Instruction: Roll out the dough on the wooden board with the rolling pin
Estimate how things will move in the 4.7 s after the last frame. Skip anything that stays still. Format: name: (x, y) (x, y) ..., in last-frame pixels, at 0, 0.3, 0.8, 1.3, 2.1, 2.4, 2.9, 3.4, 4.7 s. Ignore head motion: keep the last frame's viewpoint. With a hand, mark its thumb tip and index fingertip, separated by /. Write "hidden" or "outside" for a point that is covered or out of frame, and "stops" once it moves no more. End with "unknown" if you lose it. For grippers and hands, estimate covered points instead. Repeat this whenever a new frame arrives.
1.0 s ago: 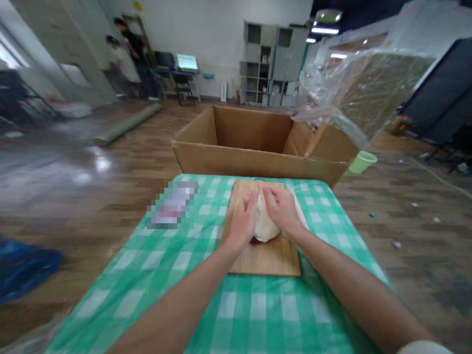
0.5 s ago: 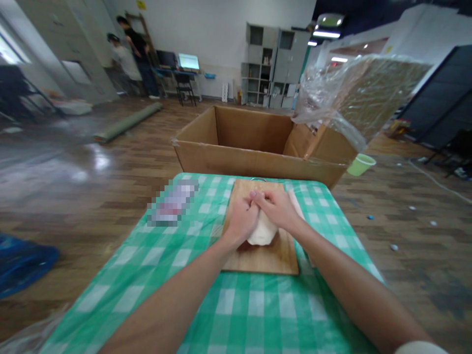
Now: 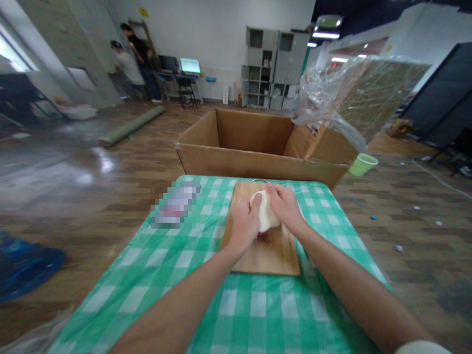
white dough: (265, 212) (262, 216) (267, 212) (268, 233) stops
wooden rolling pin: (303, 220) (303, 220) (304, 229) (306, 207) (270, 218) (269, 213) (269, 213) (269, 234) (269, 251)
left hand: (259, 194)/(262, 207) (253, 191)/(258, 206) (265, 216)/(266, 203) (263, 230)/(259, 226) (264, 209)/(265, 202) (263, 201)/(264, 194) (264, 203)/(262, 200) (268, 247)/(256, 214) (258, 231)/(255, 219)
right hand: (269, 183)/(269, 201) (259, 187)/(261, 205) (290, 225)/(309, 226) (315, 222)/(316, 225) (276, 212)/(276, 211) (275, 205)/(273, 202) (275, 203)/(275, 197) (275, 236)/(280, 212) (279, 235)/(277, 223)

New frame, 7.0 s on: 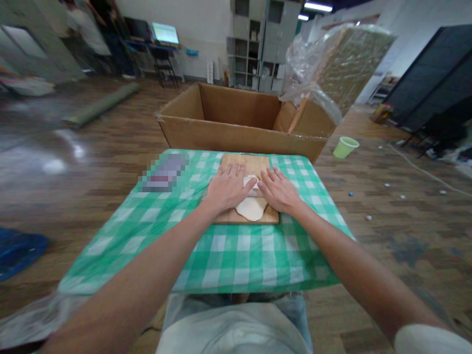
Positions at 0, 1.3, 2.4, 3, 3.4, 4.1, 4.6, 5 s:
wooden rolling pin: (254, 194) (250, 183) (247, 180) (245, 181) (245, 175) (246, 173) (246, 172) (245, 178)
left hand: (254, 180)/(244, 166) (250, 159)/(244, 153) (246, 167)/(246, 164) (244, 170)/(243, 164) (243, 156)/(241, 152) (238, 154)/(240, 153) (238, 154)/(240, 152) (243, 167)/(240, 161)
right hand: (258, 184)/(261, 173) (252, 168)/(253, 163) (251, 172)/(252, 172) (246, 172)/(254, 161) (248, 159)/(254, 157) (251, 149)/(256, 154) (251, 148)/(257, 152) (246, 170)/(255, 160)

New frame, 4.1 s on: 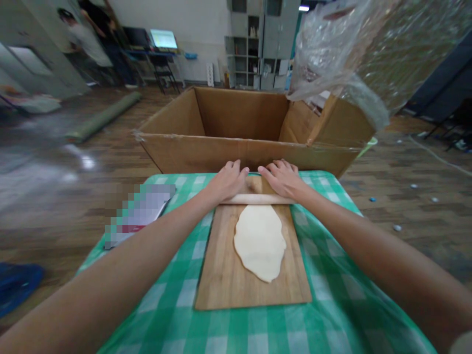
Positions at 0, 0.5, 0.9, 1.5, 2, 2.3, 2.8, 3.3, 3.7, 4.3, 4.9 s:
wooden rolling pin: (255, 200) (256, 199) (256, 213) (259, 233) (257, 206) (258, 226) (262, 238) (261, 204) (261, 216) (257, 234) (260, 226)
left hand: (244, 175)/(246, 171) (243, 175)/(246, 171) (251, 199)/(247, 187) (259, 246)/(247, 210) (255, 194)/(249, 173) (259, 230)/(247, 201) (259, 268)/(246, 223) (259, 191)/(248, 173) (260, 213)/(247, 191) (255, 273)/(248, 235) (253, 216)/(247, 196)
right hand: (261, 170)/(267, 171) (262, 168)/(268, 170) (257, 204)/(267, 184) (263, 245)/(276, 202) (258, 191)/(270, 170) (262, 223)/(276, 191) (267, 273)/(279, 220) (262, 191)/(270, 171) (265, 211)/(276, 188) (272, 215)/(267, 202) (263, 210)/(268, 194)

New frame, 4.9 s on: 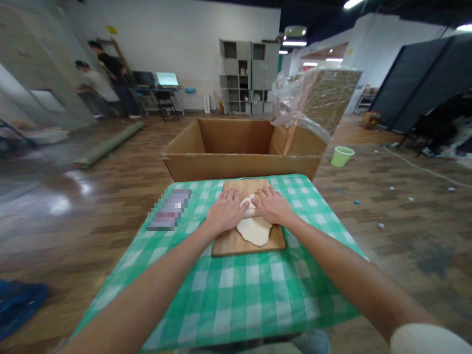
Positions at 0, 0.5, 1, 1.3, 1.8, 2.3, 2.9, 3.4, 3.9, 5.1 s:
wooden rolling pin: (250, 212) (252, 230) (253, 213) (252, 207) (253, 215) (252, 222) (247, 200) (252, 187) (282, 193) (245, 175)
left hand: (245, 204)/(240, 193) (250, 242)/(239, 217) (251, 203)/(242, 188) (251, 192)/(246, 183) (252, 209)/(242, 197) (254, 233)/(241, 209) (247, 183)/(243, 173) (223, 180)/(222, 175) (254, 203)/(247, 198) (233, 212)/(234, 212)
right hand: (251, 200)/(255, 191) (256, 244)/(267, 215) (255, 203)/(260, 192) (253, 192)/(257, 182) (255, 210)/(262, 196) (254, 235)/(262, 209) (248, 184)/(253, 176) (255, 203)/(257, 194) (281, 207)/(287, 211) (246, 190)/(247, 189)

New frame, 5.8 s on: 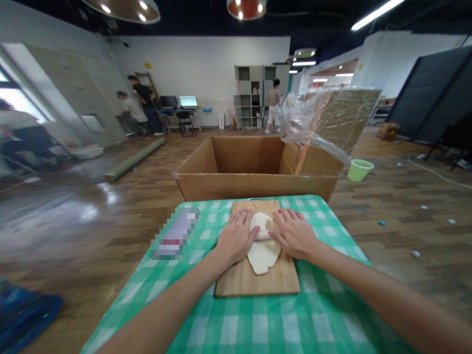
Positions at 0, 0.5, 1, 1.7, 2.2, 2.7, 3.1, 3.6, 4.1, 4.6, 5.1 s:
wooden rolling pin: (263, 235) (264, 223) (264, 239) (265, 239) (262, 219) (260, 225) (260, 216) (258, 208) (257, 208) (262, 220) (261, 221)
left hand: (257, 229)/(255, 215) (258, 208)/(254, 196) (260, 243)/(255, 222) (258, 239)/(252, 221) (254, 204)/(252, 195) (253, 217)/(253, 206) (250, 205)/(243, 195) (252, 190)/(249, 192) (252, 199)/(252, 199) (253, 217)/(249, 204) (253, 218)/(246, 205)
right hand: (267, 231)/(271, 219) (267, 209)/(268, 203) (268, 244)/(277, 219) (272, 238)/(275, 219) (265, 205)/(265, 197) (265, 222)/(270, 212) (258, 213)/(261, 202) (255, 198)/(261, 196) (255, 201)/(259, 199) (254, 229)/(263, 206) (252, 231)/(261, 207)

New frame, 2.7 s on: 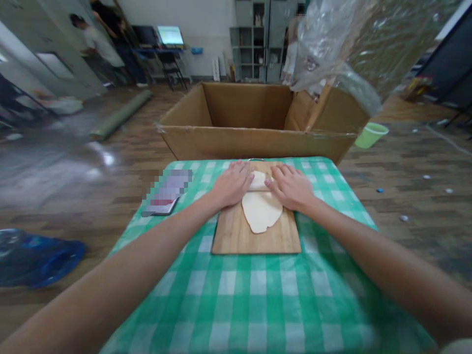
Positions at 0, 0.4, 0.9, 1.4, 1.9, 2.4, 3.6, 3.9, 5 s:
wooden rolling pin: (260, 187) (260, 177) (257, 169) (256, 169) (262, 181) (261, 182) (261, 178) (262, 193) (255, 182)
left hand: (252, 178)/(252, 167) (249, 164)/(241, 153) (252, 148)/(249, 151) (251, 158)/(251, 159) (252, 178)/(248, 163) (252, 178)/(245, 165) (251, 180)/(246, 167) (254, 212)/(249, 193) (243, 158)/(239, 158)
right hand: (266, 183)/(271, 173) (258, 173)/(262, 162) (255, 157)/(261, 156) (255, 160)/(259, 159) (254, 190)/(264, 166) (251, 192)/(262, 167) (250, 186)/(265, 161) (260, 202)/(266, 195) (259, 162)/(264, 160)

